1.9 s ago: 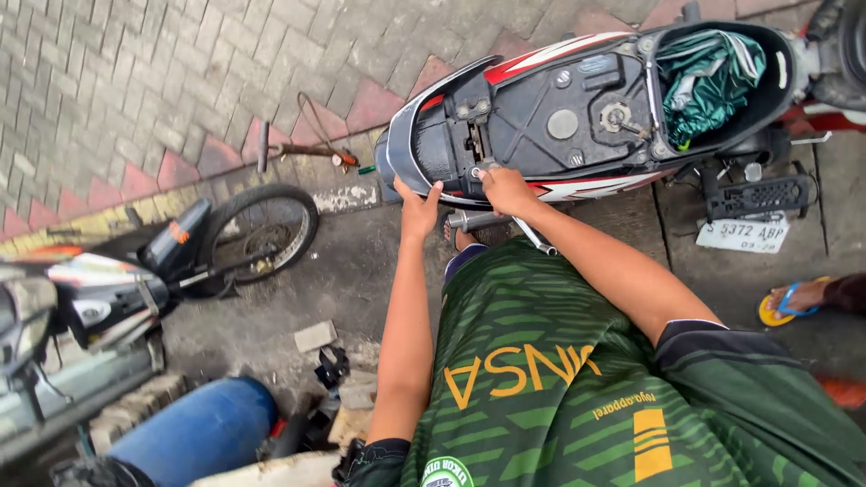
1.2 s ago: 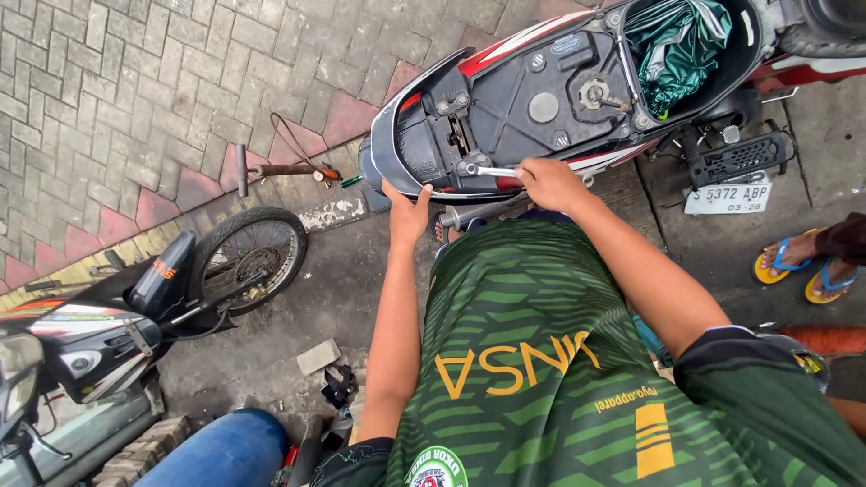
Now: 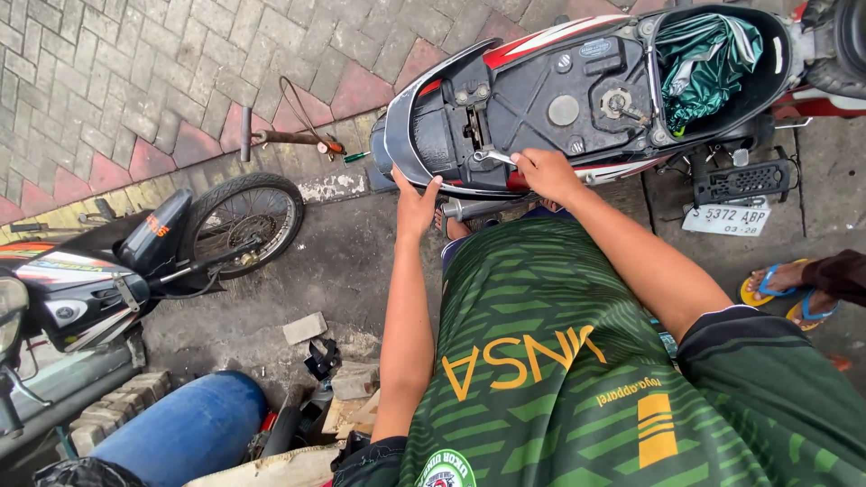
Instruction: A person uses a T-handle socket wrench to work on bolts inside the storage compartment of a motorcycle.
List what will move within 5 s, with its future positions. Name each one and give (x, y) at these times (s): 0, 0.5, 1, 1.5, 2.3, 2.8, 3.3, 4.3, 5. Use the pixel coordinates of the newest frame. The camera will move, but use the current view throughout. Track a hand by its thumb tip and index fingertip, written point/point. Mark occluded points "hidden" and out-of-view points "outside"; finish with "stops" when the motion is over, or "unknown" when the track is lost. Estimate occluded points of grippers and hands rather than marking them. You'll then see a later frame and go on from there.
silver ring wrench: (533, 168) (524, 109) (499, 96) (516, 193) (528, 111) (512, 104) (514, 194) (513, 103) (530, 161)
right hand: (514, 155)/(521, 173) (500, 130)/(515, 128) (484, 129)/(492, 115) (496, 178)/(503, 196) (490, 144)/(505, 136) (484, 144)/(494, 131) (495, 174)/(494, 193) (490, 140)/(496, 130) (492, 159)/(515, 170)

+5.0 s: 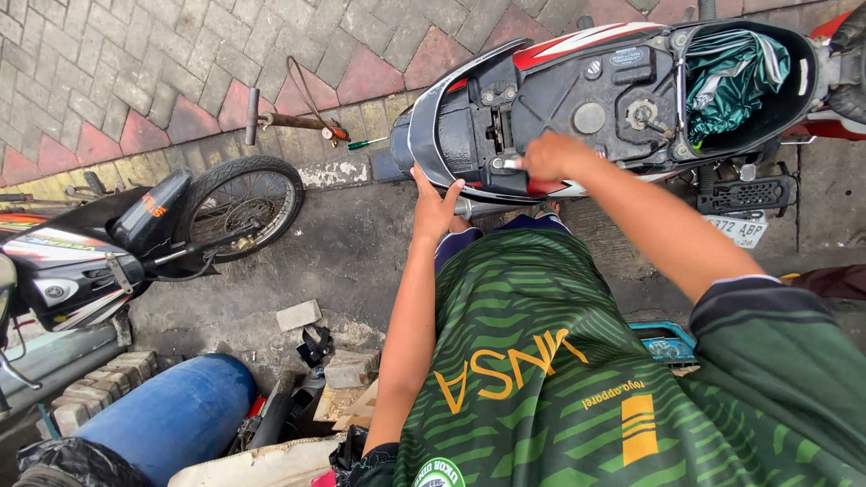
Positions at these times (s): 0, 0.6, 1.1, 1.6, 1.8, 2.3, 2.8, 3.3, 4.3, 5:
silver ring wrench: (552, 169) (543, 194) (554, 122) (541, 111) (541, 111) (549, 124) (529, 203) (564, 185) (537, 108) (520, 195)
left hand: (460, 179)/(413, 164) (461, 180)/(413, 165) (460, 182)/(414, 165) (461, 182)/(415, 162) (461, 181)/(416, 161) (460, 180)/(415, 160) (453, 170)/(414, 142) (452, 102)/(428, 65) (437, 97)/(430, 70) (436, 93)/(429, 67)
right hand: (514, 165)/(536, 176) (519, 178)/(520, 193) (516, 152)/(528, 143) (511, 153)/(515, 135) (510, 154)/(519, 139) (506, 155)/(529, 150) (508, 174)/(510, 203) (547, 168)/(542, 171) (504, 145)/(518, 140) (508, 177)/(508, 195)

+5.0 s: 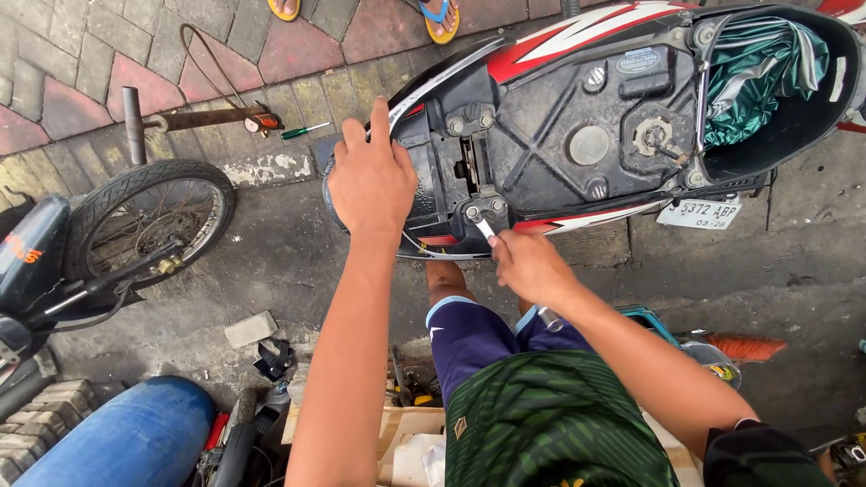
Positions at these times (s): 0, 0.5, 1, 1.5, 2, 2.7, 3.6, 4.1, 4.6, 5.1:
silver ring wrench: (511, 265) (509, 270) (514, 268) (515, 273) (560, 161) (523, 139) (507, 270) (510, 276) (593, 174) (569, 141)
left hand: (389, 141)/(376, 103) (417, 148)/(409, 117) (448, 202)/(435, 208) (450, 216)/(439, 226) (447, 215)/(439, 225) (448, 213)/(438, 222) (450, 209)/(440, 215) (452, 208)/(441, 211) stops
right hand: (496, 243)/(495, 262) (493, 247)/(506, 263) (498, 249)/(512, 269) (498, 263)/(508, 262) (517, 187)/(531, 183) (491, 182)/(504, 166) (499, 260)/(502, 271) (508, 263)/(494, 277) (550, 191)/(564, 186) (533, 179)/(542, 166)

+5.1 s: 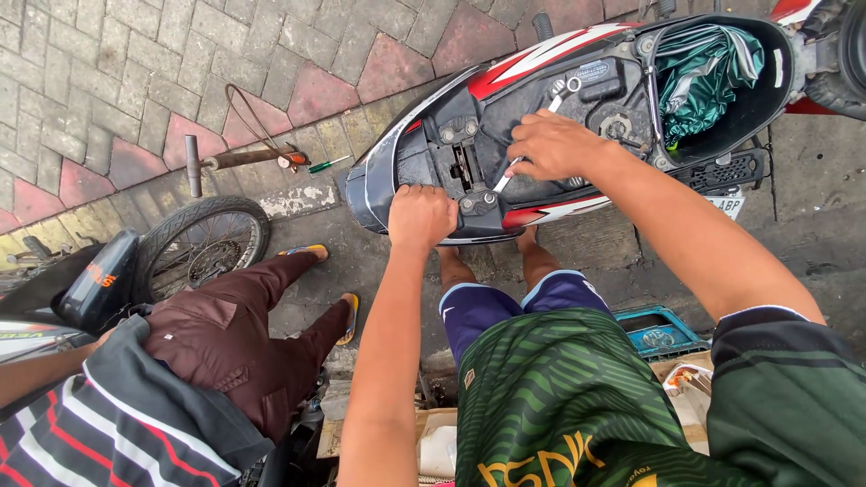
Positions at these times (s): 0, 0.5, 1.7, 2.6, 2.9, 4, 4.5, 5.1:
silver ring wrench: (532, 139) (557, 186) (414, 163) (474, 197) (540, 234) (591, 226) (554, 185) (528, 235)
left hand: (446, 200)/(437, 202) (448, 199)/(438, 202) (410, 314)/(398, 352) (409, 248)/(402, 290) (411, 229)/(404, 269) (411, 218)/(362, 193) (407, 218)/(356, 190) (407, 220)/(355, 192)
right hand: (506, 172)/(514, 162) (523, 186)/(540, 198) (408, 172)/(460, 187) (470, 206)/(493, 216) (530, 246)/(543, 259) (566, 214)/(566, 217) (521, 189)/(525, 189) (507, 212)/(504, 222)

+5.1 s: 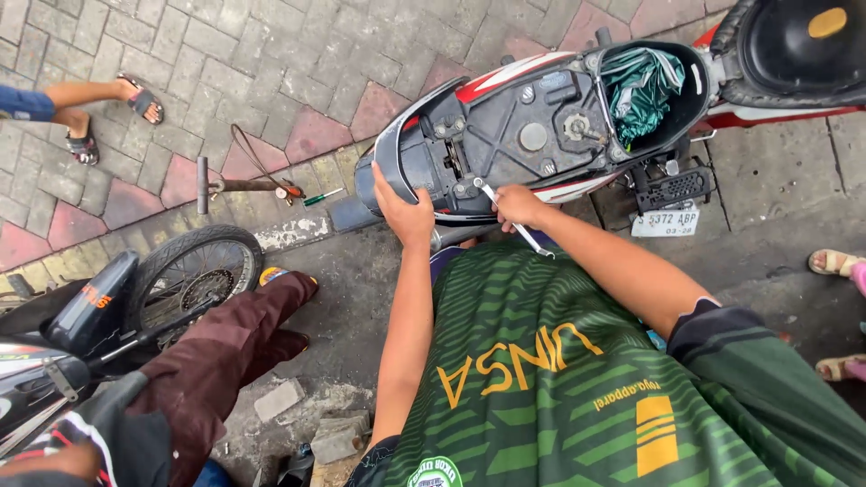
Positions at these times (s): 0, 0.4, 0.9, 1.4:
silver ring wrench: (514, 219) (536, 179) (524, 144) (519, 218)
right hand: (495, 199)/(493, 210) (505, 171)/(507, 182) (490, 170)/(503, 166) (490, 185)/(497, 210)

